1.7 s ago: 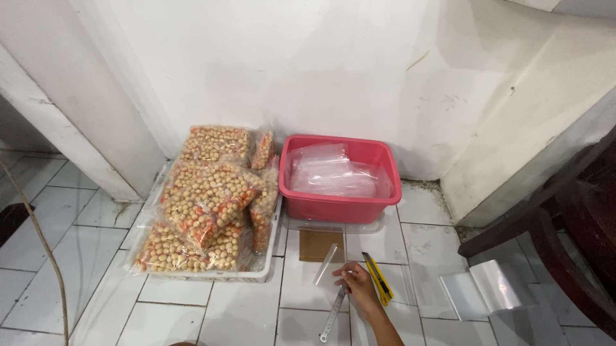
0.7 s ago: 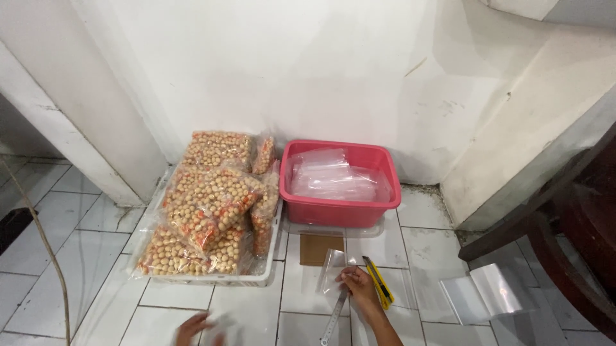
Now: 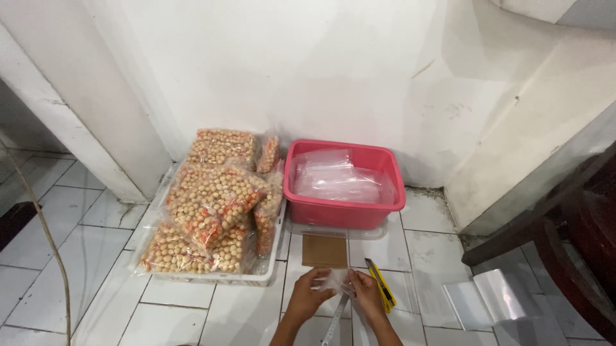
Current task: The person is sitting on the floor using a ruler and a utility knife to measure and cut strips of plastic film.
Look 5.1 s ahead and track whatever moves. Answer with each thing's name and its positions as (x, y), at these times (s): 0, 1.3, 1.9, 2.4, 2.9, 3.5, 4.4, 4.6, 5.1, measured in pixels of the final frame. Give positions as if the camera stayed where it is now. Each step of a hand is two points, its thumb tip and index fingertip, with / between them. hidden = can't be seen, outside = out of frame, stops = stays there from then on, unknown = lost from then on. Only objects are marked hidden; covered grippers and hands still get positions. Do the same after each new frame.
cut piece of clear plastic film: (335, 282) (332, 277) (353, 271) (348, 271) (335, 273) (332, 271) (334, 275) (335, 275) (348, 258)
left hand: (331, 290)/(329, 272) (313, 269)/(322, 266) (296, 274)/(296, 264) (324, 277)/(324, 279) (346, 287)/(339, 271) (313, 264)/(317, 272) (317, 267)/(320, 270) (317, 266)/(321, 273) (314, 261)/(322, 268)
right hand: (349, 270)/(344, 279) (352, 271)/(353, 272) (360, 269)/(358, 266) (356, 271)/(351, 268) (339, 279)/(337, 274) (357, 266)/(348, 273) (346, 275)/(341, 274) (352, 272)/(348, 267) (372, 262)/(364, 253)

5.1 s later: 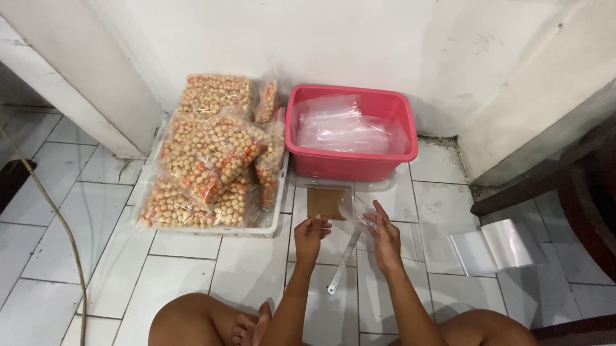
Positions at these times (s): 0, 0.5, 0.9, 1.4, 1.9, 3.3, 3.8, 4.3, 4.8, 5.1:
cut piece of clear plastic film: (354, 211) (345, 220) (346, 220) (347, 222) (348, 221) (337, 226) (342, 225) (350, 219) (345, 223) (342, 221)
left hand: (319, 215)/(328, 221) (327, 214)/(330, 204) (318, 210)/(330, 211) (326, 220)/(325, 218) (332, 217)/(330, 213) (321, 221)/(324, 220) (309, 217)/(314, 218) (317, 218)/(305, 214) (321, 222)/(325, 227) (312, 221)/(317, 225)
right hand: (380, 215)/(371, 206) (373, 215)/(360, 208) (375, 215)/(362, 207) (380, 213)/(364, 208) (375, 213)/(357, 221) (363, 220)/(350, 229) (368, 218)/(356, 220) stops

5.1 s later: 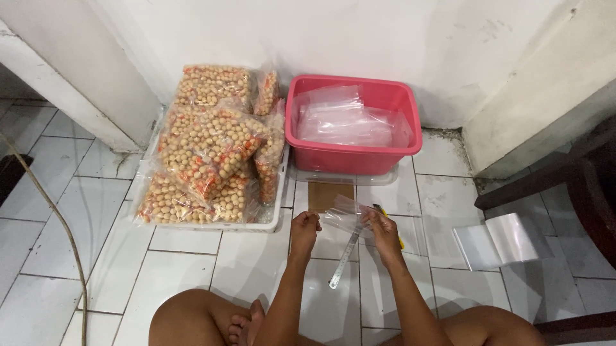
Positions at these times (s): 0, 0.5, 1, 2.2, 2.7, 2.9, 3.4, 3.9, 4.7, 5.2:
cut piece of clear plastic film: (344, 215) (346, 217) (343, 222) (344, 221) (343, 221) (343, 220) (348, 215) (346, 220) (332, 200) (334, 204)
left hand: (313, 215)/(318, 219) (313, 216)/(308, 209) (332, 219)/(333, 228) (333, 220)/(321, 195) (333, 222)/(322, 201) (332, 220)/(323, 204) (305, 213)/(308, 207) (338, 217)/(335, 217) (323, 213)/(324, 210) (333, 214)/(331, 211)
right hand: (373, 209)/(361, 217) (371, 210)/(361, 222) (364, 214)/(355, 222) (354, 224)/(359, 208) (353, 227)/(359, 208) (360, 222)/(367, 210) (368, 219)/(380, 206) (361, 221)/(373, 206) (349, 226)/(356, 215) (362, 216)/(359, 205)

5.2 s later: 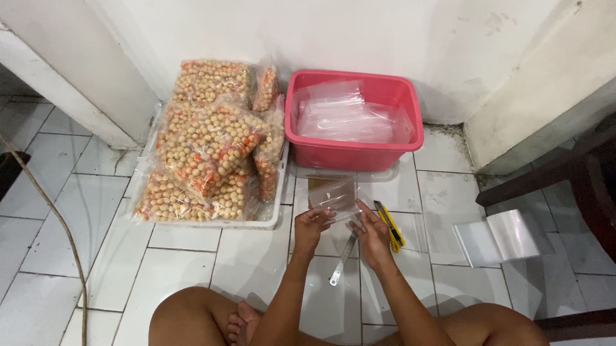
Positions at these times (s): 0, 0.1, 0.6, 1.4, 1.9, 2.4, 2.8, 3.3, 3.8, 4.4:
cut piece of clear plastic film: (333, 200) (333, 199) (329, 206) (345, 230) (346, 227) (350, 222) (348, 217) (351, 205) (373, 127) hidden
left hand: (332, 210)/(330, 208) (332, 211)/(330, 208) (315, 206)/(315, 204) (347, 229)/(349, 214) (334, 212)/(338, 213) (329, 205)/(331, 204) (336, 214)/(329, 207) (318, 209)/(320, 209) (326, 221)/(328, 223) (341, 252)/(332, 214)
right hand: (361, 212)/(358, 201) (363, 211)/(359, 201) (358, 214)/(356, 207) (349, 222)/(346, 223) (364, 221)/(360, 222) (361, 227)/(364, 204) (358, 218)/(360, 214) (373, 214)/(377, 208) (394, 129)/(401, 126) (394, 204)/(396, 189)

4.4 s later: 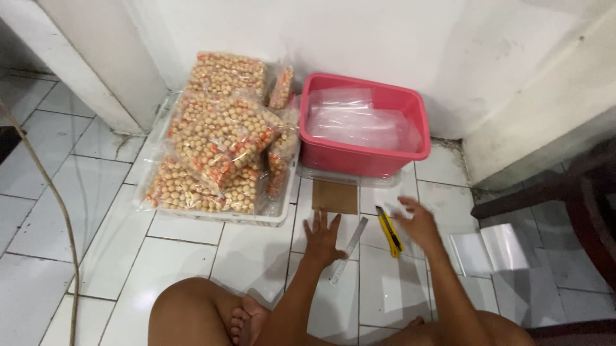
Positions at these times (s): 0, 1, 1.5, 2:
yellow utility knife: (389, 232) (418, 222) (433, 235) (432, 240)
steel ruler: (349, 250) (341, 283) stops
left hand: (345, 254)/(338, 216) (364, 271)/(353, 239) (346, 254)/(336, 235) (337, 255)/(328, 235)
right hand: (398, 211)/(401, 196) (404, 230)/(412, 227) (421, 244)/(428, 244) (415, 249)/(428, 245)

